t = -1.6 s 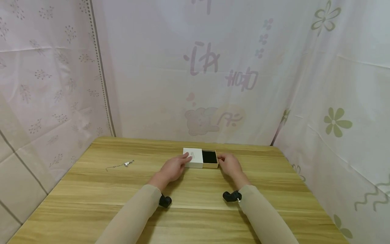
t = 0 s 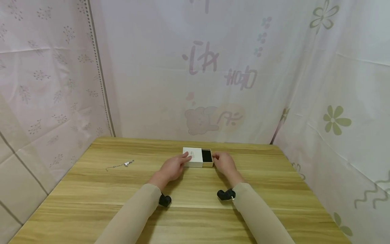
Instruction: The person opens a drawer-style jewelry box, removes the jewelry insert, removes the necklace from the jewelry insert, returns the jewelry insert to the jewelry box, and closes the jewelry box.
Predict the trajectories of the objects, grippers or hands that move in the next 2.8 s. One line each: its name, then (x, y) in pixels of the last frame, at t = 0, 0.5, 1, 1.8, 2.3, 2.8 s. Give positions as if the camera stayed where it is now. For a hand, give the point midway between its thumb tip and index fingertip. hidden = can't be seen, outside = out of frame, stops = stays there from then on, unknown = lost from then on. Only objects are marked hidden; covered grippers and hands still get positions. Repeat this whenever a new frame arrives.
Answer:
left hand: (194, 160) (195, 160) (194, 160) (194, 160) (195, 160) (202, 162)
right hand: (219, 157) (218, 157) (216, 157) (209, 157) (209, 157) (215, 158)

